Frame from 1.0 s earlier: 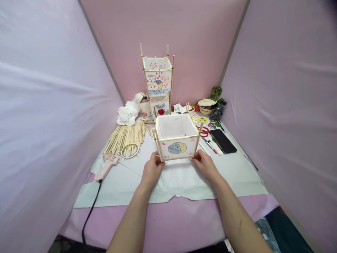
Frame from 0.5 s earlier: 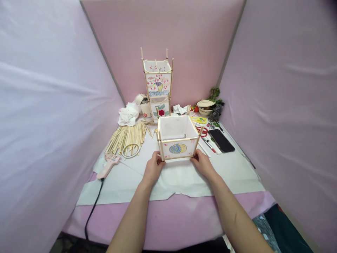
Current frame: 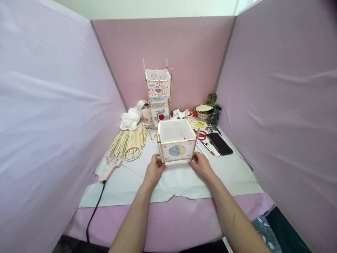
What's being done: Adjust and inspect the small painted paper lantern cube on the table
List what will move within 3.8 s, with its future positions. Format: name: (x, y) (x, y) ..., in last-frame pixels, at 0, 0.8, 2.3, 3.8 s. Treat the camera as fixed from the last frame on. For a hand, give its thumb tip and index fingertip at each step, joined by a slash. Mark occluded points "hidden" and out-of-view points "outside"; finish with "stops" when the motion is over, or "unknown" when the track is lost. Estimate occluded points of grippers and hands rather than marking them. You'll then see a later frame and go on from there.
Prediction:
right hand: (191, 162)/(192, 159) (191, 162)/(191, 156) (191, 159)/(190, 152) (190, 161)/(192, 150)

